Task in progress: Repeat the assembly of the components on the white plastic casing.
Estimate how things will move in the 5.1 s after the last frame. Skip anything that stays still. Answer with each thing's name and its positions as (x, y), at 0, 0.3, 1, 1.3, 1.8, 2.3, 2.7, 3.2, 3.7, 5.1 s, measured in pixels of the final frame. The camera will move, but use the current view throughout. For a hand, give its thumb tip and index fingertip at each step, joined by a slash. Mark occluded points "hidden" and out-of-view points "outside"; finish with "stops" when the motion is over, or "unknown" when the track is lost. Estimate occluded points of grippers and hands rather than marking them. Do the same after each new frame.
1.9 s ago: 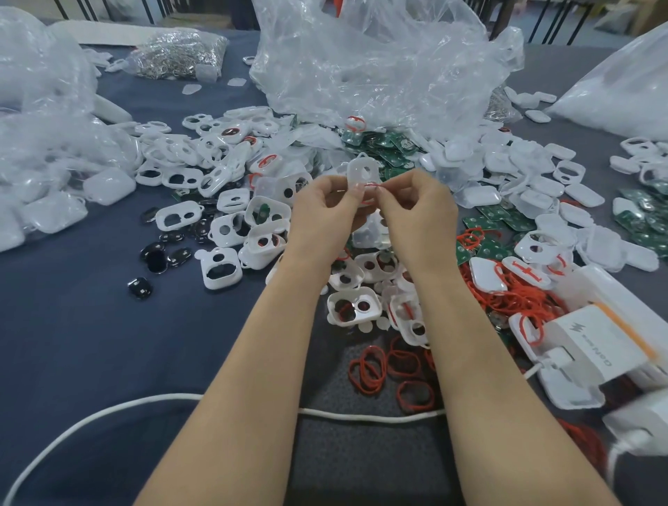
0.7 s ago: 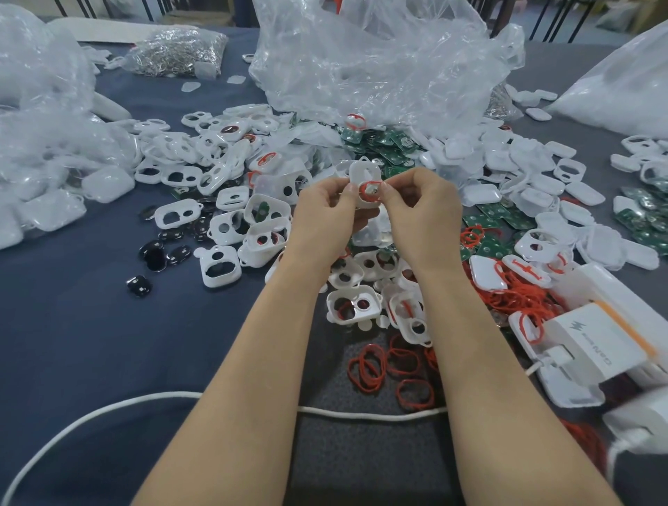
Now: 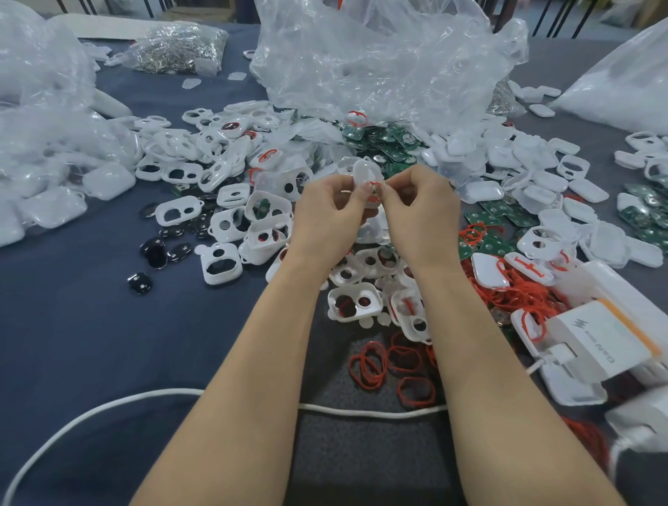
white plastic casing: (367, 182) (363, 185) (369, 170) (367, 168) (352, 169) (122, 148) (125, 149) (204, 138) (358, 166) (352, 177)
black oval faceplate: (157, 256) (157, 256) (157, 256) (157, 256) (157, 256) (191, 229) (220, 207) (259, 178) (361, 175) (345, 183)
left hand: (365, 185)/(375, 189) (356, 187)/(371, 193) (366, 179)/(376, 178) (362, 181)/(368, 171) (356, 164)/(343, 156) (103, 139)/(122, 145) (109, 149)/(124, 153) (200, 140)/(197, 135) (340, 172)/(351, 165) (335, 179)/(343, 170)
right hand: (383, 180)/(383, 188) (376, 182)/(376, 189) (380, 174)/(373, 177) (377, 168)/(384, 162) (365, 163)/(351, 167) (164, 238)/(166, 239) (173, 249)/(167, 246) (267, 173)/(259, 166) (373, 172)/(372, 168) (379, 149)/(389, 156)

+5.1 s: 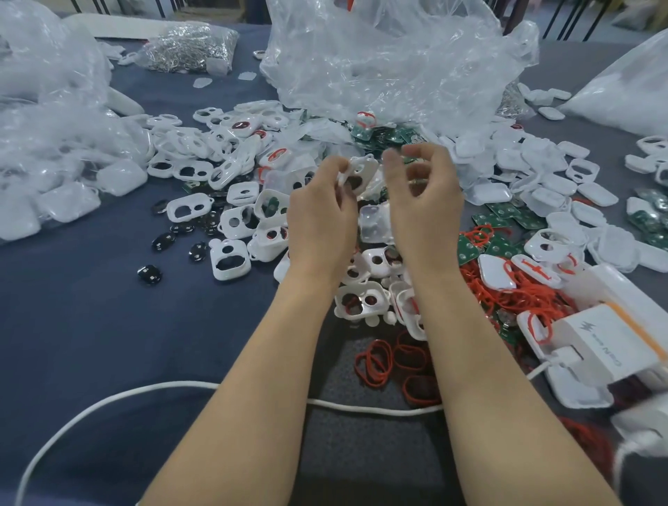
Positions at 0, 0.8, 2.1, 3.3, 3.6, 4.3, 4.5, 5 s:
white plastic casing: (360, 177) (372, 183) (371, 193) (383, 191) (384, 199) (381, 189) (377, 191) (370, 194)
red oval ring: hidden (371, 174) (371, 180) (377, 183) (378, 193) (370, 180) (373, 179) (369, 183)
black oval faceplate: (354, 183) (372, 177) (370, 182) (377, 183) (377, 194) (373, 188) (372, 187) (369, 183)
left hand: (344, 179)/(351, 170) (364, 172)/(359, 167) (361, 180)/(359, 175) (366, 189)/(369, 170) (375, 190)/(374, 186) (370, 183)/(374, 176) (365, 166)/(358, 166) (363, 178)/(365, 175)
right hand: (388, 149)/(398, 156) (372, 182)/(379, 173) (377, 183)/(377, 172) (390, 170)/(387, 168) (385, 175)/(383, 178) (395, 178)/(396, 167) (399, 186)/(390, 169) (386, 167)/(371, 174)

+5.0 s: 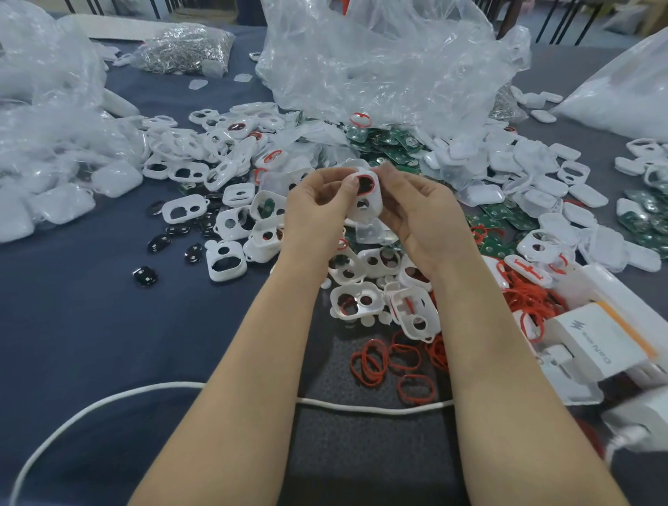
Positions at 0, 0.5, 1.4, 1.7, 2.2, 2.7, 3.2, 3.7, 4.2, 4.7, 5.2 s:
white plastic casing: (364, 195) (365, 197) (381, 186) (386, 187) (368, 165) (291, 154) (308, 154) (320, 169) (343, 179) (357, 181) (370, 168)
red oval ring: (363, 185) (364, 185) (378, 173) (383, 173) hidden hidden hidden hidden hidden hidden (369, 163)
black oval faceplate: (363, 185) (364, 185) (378, 173) (383, 173) (364, 175) (289, 163) (300, 159) (311, 169) (336, 174) (351, 169) (369, 163)
left hand: (357, 180)/(359, 176) (358, 183)/(363, 175) (359, 178)/(368, 168) (358, 176)/(363, 157) (353, 170)/(356, 179) (290, 160)/(277, 155) (292, 157)/(292, 142) (313, 173)/(306, 151) (326, 179)/(330, 168) (341, 176)/(349, 161) (354, 174)/(345, 153)
right hand: (380, 169)/(365, 176) (370, 184)/(370, 175) (390, 170)/(390, 164) (390, 169)/(396, 161) (399, 150)/(374, 180) (323, 283)/(315, 269) (340, 265)/(339, 256) (360, 178)/(356, 181) (362, 174)/(360, 173) (398, 178)/(384, 164) (387, 170)/(377, 152)

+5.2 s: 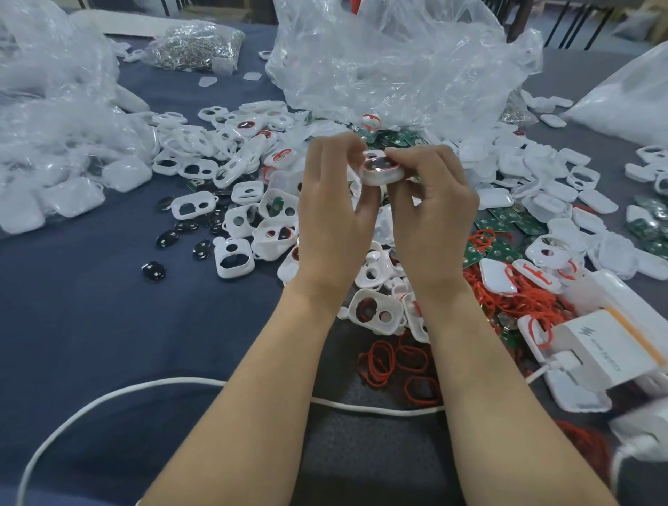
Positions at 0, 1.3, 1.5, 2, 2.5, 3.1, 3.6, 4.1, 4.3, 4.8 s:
white plastic casing: (382, 169) (346, 177) (347, 176) (360, 175) (367, 179) (376, 185) (341, 178) (353, 182) (359, 186) (376, 199)
black oval faceplate: (381, 164) (342, 171) (343, 170) (356, 168) (361, 173) (374, 179) (338, 171) (350, 176) (356, 181) hidden
small white round button: hidden (389, 172) (366, 179) (364, 185) hidden hidden hidden hidden hidden hidden
translucent plastic insert: hidden hidden hidden hidden hidden hidden (380, 223) (400, 170) (388, 170) (377, 198)
left hand: (365, 174)/(357, 154) (340, 178)/(337, 165) (345, 174)/(335, 164) (351, 181)/(352, 166) (367, 190)/(359, 170) (374, 196)/(373, 169) (343, 184)/(334, 164) (342, 184)/(345, 174) (343, 189)/(361, 183) (362, 202)/(380, 191)
right hand: (398, 171)/(389, 153) (388, 170)/(390, 166) (366, 177)/(368, 176) (371, 182)/(370, 181) (373, 183)/(384, 176) (374, 194)/(388, 192) (385, 210)/(389, 201) (414, 167)/(420, 162) (401, 164)/(405, 160) (388, 180)/(383, 175)

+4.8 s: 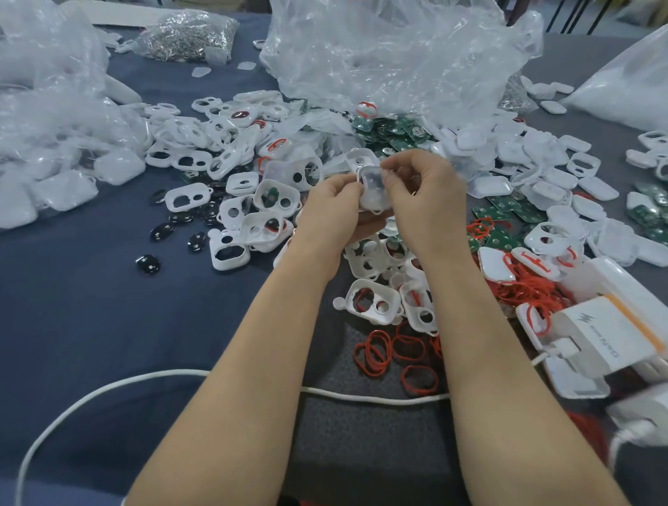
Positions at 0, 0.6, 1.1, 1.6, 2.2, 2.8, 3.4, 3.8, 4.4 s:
white plastic casing: (373, 189) (375, 189) (371, 189) (345, 174) (339, 172) (345, 176) (365, 184) (371, 189) (377, 192)
translucent plastic insert: (374, 188) (373, 185) (370, 183) (344, 171) (338, 169) (344, 172) (364, 181) (368, 186) hidden
green circuit board: hidden hidden hidden hidden hidden (417, 194) (398, 168) (390, 168) (380, 187)
left hand: (359, 191)/(377, 181) (382, 184)/(378, 177) (374, 189)/(373, 177) (346, 177)/(337, 160) (339, 172)/(334, 163) (343, 177)/(334, 162) (353, 182)/(362, 171) (354, 183)/(363, 174) (359, 185)/(374, 178)
right hand: (385, 169)/(379, 164) (385, 167)/(385, 171) (380, 174)/(379, 170) (427, 191)/(430, 183) (439, 181)/(432, 169) (424, 178)/(416, 184) (407, 167)/(401, 147) (399, 160)/(393, 148) (389, 171)/(378, 164)

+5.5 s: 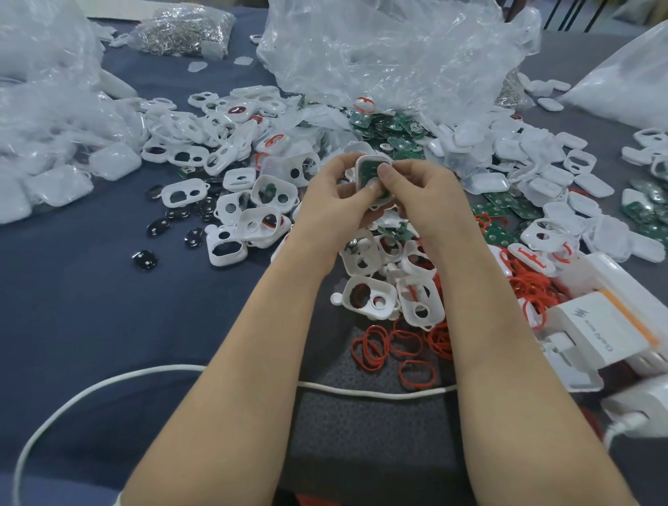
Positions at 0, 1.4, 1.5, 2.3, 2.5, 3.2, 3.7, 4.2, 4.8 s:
white plastic casing: (374, 182) (378, 185) (379, 186) (366, 176) (364, 176) (361, 179) (297, 150) (316, 157) (325, 160)
green circuit board: (373, 177) (378, 183) (379, 184) (366, 172) (364, 172) (361, 175) (295, 147) (315, 155) (323, 157)
left hand: (379, 185)/(376, 163) (368, 185)/(377, 166) (369, 186)/(377, 166) (365, 181)/(370, 157) (359, 184)/(369, 157) (361, 183)/(367, 157) (300, 155)/(289, 135) (319, 157)/(311, 139) (329, 165)/(321, 141)
right hand: (379, 167)/(375, 170) (382, 157)/(378, 181) (382, 157)/(378, 182) (369, 173)/(367, 167) (367, 175)/(366, 171) (367, 171)/(359, 164) (361, 200)/(357, 199) (376, 193)/(371, 192) (352, 232)/(356, 229)

